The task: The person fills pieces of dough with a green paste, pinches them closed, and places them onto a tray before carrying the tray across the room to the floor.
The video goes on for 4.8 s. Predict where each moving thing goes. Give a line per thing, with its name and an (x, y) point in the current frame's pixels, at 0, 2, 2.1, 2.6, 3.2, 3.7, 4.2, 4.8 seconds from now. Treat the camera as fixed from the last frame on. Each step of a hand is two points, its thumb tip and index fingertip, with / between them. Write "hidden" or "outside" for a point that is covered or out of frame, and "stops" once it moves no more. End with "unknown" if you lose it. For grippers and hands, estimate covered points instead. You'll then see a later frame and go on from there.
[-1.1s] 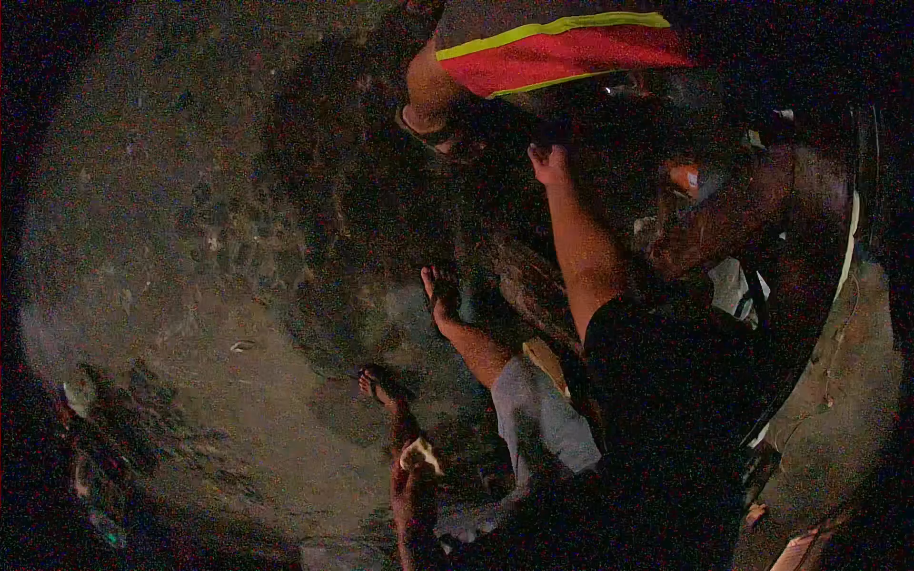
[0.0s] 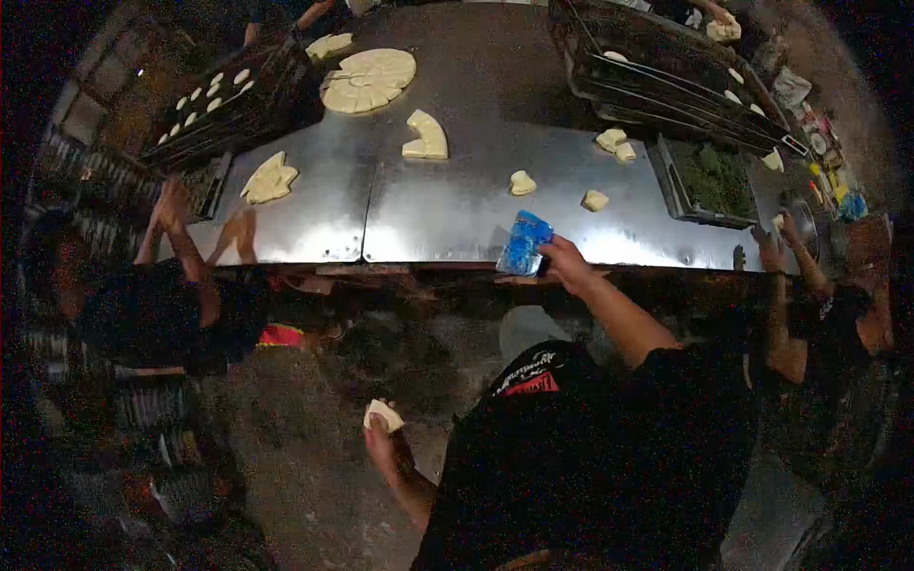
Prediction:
blue plastic dough scraper: (524, 243) (484, 110) (475, 95) (468, 87) (653, 211) (657, 191) (657, 176) (657, 176)
piece of pale dough: (383, 415) (403, 215) (389, 227) (386, 197) (473, 161) (509, 172) (547, 150) (561, 150)
left hand: (378, 415)/(382, 404) (404, 213)/(403, 210) (388, 225)/(390, 223) (376, 195)/(383, 197) (462, 151)/(471, 152) (504, 161)/(512, 163) (544, 142)/(550, 141) (564, 124)/(565, 140)
right hand: (540, 245)/(534, 238) (495, 110)/(490, 114) (481, 95)/(477, 100) (479, 86)/(477, 88) (656, 222)/(652, 222) (656, 202)/(646, 200) (547, 159)/(556, 144) (680, 158)/(684, 154)

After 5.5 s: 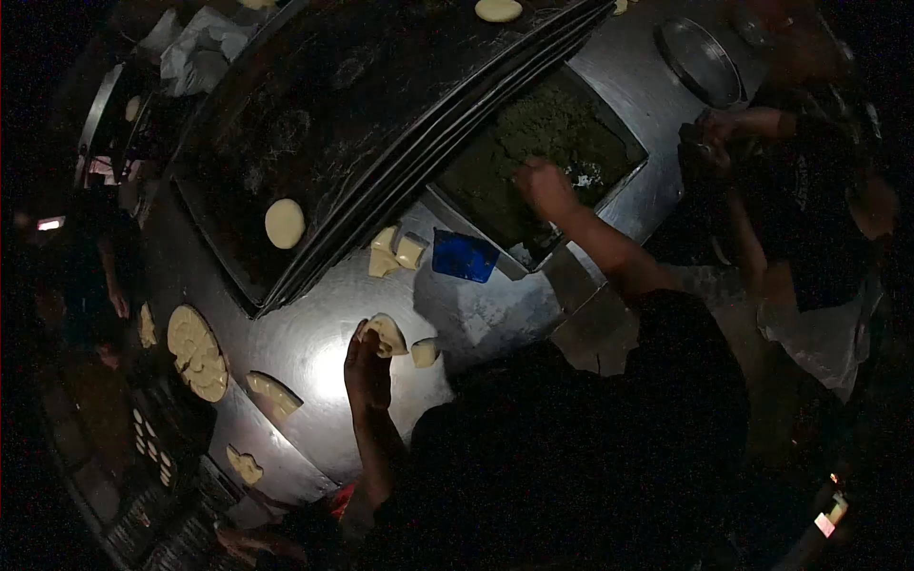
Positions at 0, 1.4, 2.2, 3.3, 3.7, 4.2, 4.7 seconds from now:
piece of pale dough: (384, 335) (460, 218) (429, 361) (415, 417) (437, 420) (473, 346) (477, 351)
piece of pale dough: (424, 351) (424, 351) (424, 351) (424, 351) (424, 351) (430, 346) (419, 372)
left hand: (369, 336)/(371, 321) (405, 254)/(428, 216) (377, 368)/(403, 355) (358, 410)/(393, 407) (395, 401)/(438, 397) (437, 364)/(417, 354) (397, 396)/(400, 373)
right hand: (526, 179)/(525, 176) (476, 232)/(471, 207) (429, 397)/(422, 375) (411, 469)/(403, 457) (424, 466)/(420, 453) (469, 363)/(468, 356) (432, 336)/(424, 311)

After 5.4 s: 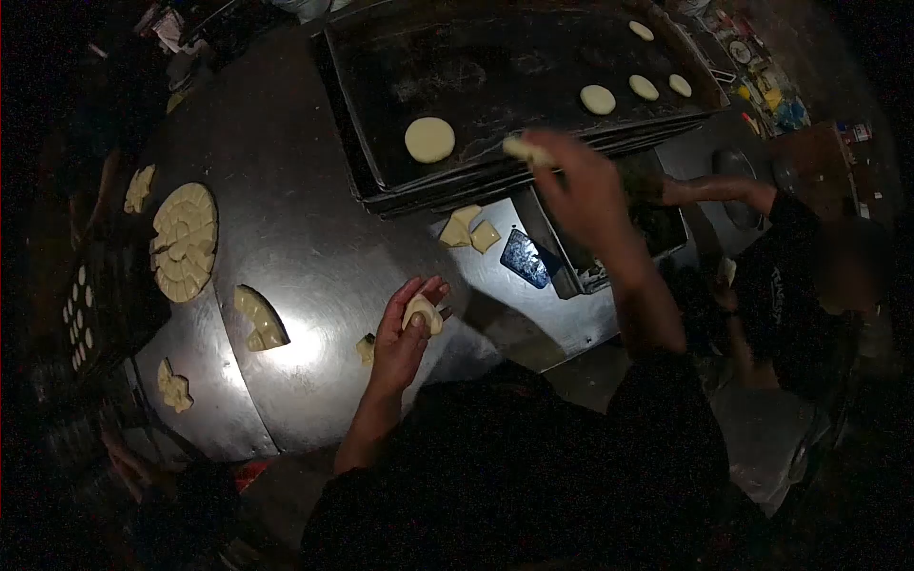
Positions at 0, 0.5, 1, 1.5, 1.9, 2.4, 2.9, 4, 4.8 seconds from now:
piece of pale dough: (526, 150) (525, 110) stops
piece of pale dough: (423, 314) (447, 320) (491, 378) (460, 274) (446, 269) (524, 255) (570, 213) (581, 217) (563, 294)
lump of green paste: hidden hidden hidden hidden hidden (576, 239) (573, 218) hidden hidden
left hand: (418, 314)/(419, 278) (399, 326)/(426, 269) (420, 307)/(454, 325) (449, 265)/(457, 264) (433, 264)/(442, 263) (500, 238)/(515, 241) (560, 214)/(566, 219) (565, 214)/(574, 212) (567, 316)/(524, 262)
right hand: (535, 171)/(527, 146) (441, 329)/(438, 291) (482, 361)/(495, 358) (608, 221)/(616, 198) (626, 207)/(623, 197) (588, 241)/(585, 230) (574, 240)/(573, 224) (587, 242)/(588, 235) (554, 320)/(570, 301)

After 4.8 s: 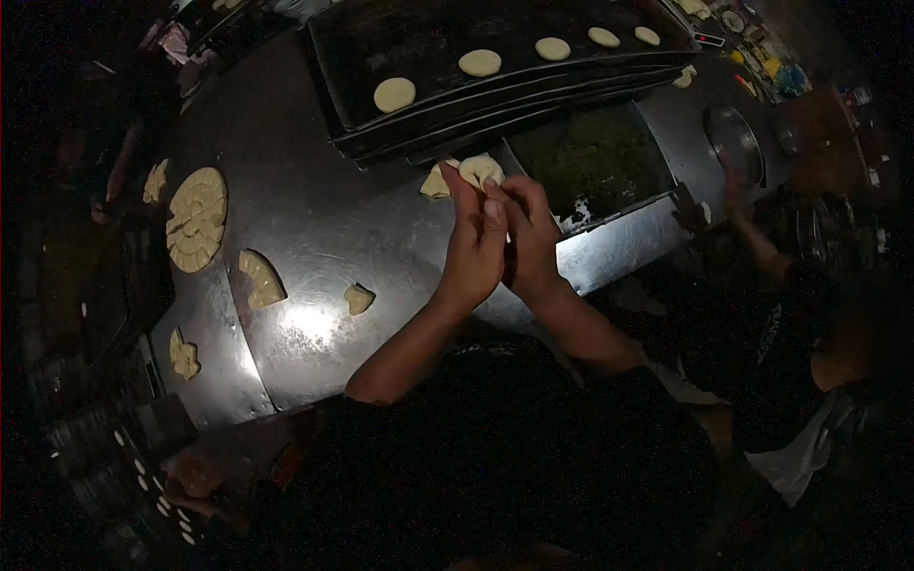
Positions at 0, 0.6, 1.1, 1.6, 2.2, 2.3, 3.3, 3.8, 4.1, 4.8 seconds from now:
piece of pale dough: (480, 173) (448, 280) (395, 310) (412, 297) (449, 292) (454, 300) (425, 35) stops
piece of pale dough: (358, 298) (358, 298) (358, 298) (358, 298) (352, 291) (360, 290) (335, 246) (368, 281) (414, 270) (414, 240)
left hand: (490, 197)/(457, 164) (421, 262)/(438, 243) (348, 254)/(398, 258) (398, 252)/(439, 259) (360, 290)/(339, 284) (367, 293)/(347, 286) (342, 248)/(318, 215) (310, 264)/(339, 267) (357, 218)/(396, 241) (397, 220)/(410, 223)
right hand: (492, 216)/(497, 189) (464, 300)/(466, 263) (414, 328)/(415, 308) (415, 313)/(405, 293) (417, 260)/(415, 235) (414, 264)/(413, 233) (399, 69)/(393, 59) (342, 291)/(353, 263) (404, 252)/(423, 250) (576, 147)/(578, 137)

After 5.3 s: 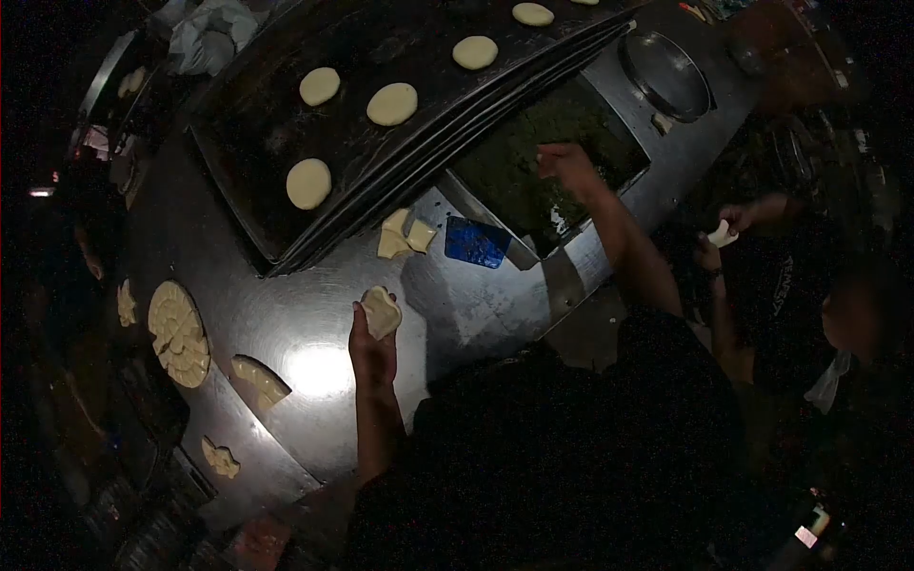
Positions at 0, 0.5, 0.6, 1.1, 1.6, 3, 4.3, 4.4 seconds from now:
piece of pale dough: (380, 311) (401, 287) (402, 287) (409, 294) (416, 329) (377, 361) (433, 429) (426, 400)
lump of green paste: hidden hidden hidden (541, 191) (422, 321) hidden hidden hidden
left hand: (355, 306)/(375, 292) (368, 279)/(395, 265) (370, 280)/(396, 266) (374, 285)/(402, 268) (379, 317)/(416, 284) (396, 402)/(334, 347) (373, 406)/(426, 383) (392, 368)/(440, 362)
right hand: (537, 164)/(531, 156) (526, 156)/(527, 149) (528, 169)/(531, 158) (534, 186)/(530, 184) (459, 336)/(430, 312) (400, 382)/(398, 369) (433, 467)/(432, 443) (433, 436)/(430, 423)

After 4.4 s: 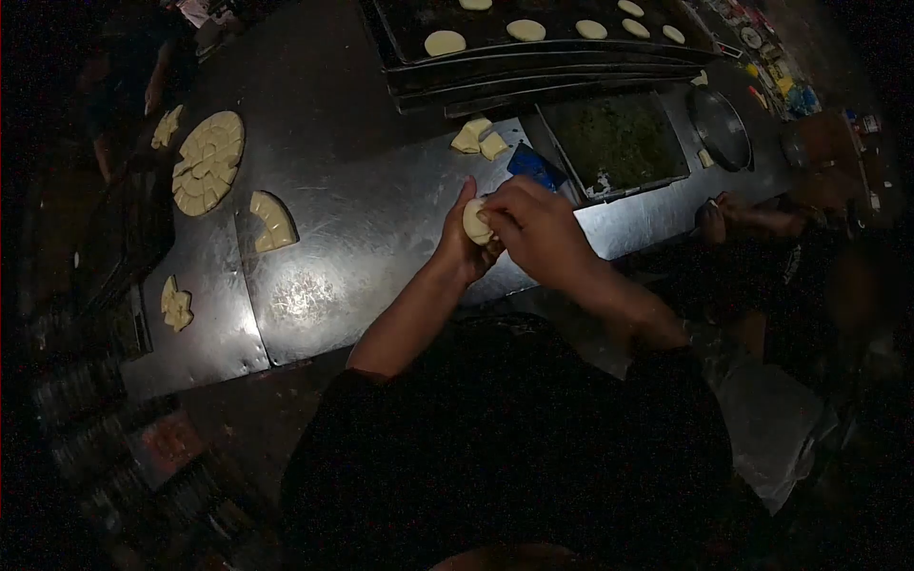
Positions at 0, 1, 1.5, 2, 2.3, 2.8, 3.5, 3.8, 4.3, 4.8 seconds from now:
piece of pale dough: (478, 221) (499, 235) (520, 114) (540, 1) stops
piece of pale dough: (466, 140) (466, 140) (470, 164) (411, 174) (437, 139) (513, 135) (466, 150) (499, 129) (494, 131) (497, 124)
lump of green paste: hidden hidden hidden hidden hidden hidden hidden (558, 118) (530, 124) (497, 132)
left hand: (463, 177)/(505, 195) (434, 169)/(429, 167) (471, 169)/(463, 163) (422, 185)/(414, 165) (412, 135)/(432, 133) (469, 134)/(494, 145) (460, 137)/(469, 146) (476, 110)/(500, 120) (487, 124)/(503, 128) (483, 114)/(498, 117)
right hand: (489, 227)/(492, 214) (467, 201)/(472, 169) (532, 104)/(519, 89) (495, 55)/(489, 34) (444, 158)/(447, 138) (508, 177)/(508, 167) (591, 119)/(590, 115) (562, 118)/(560, 113) (510, 168)/(503, 130) (511, 127)/(505, 112)

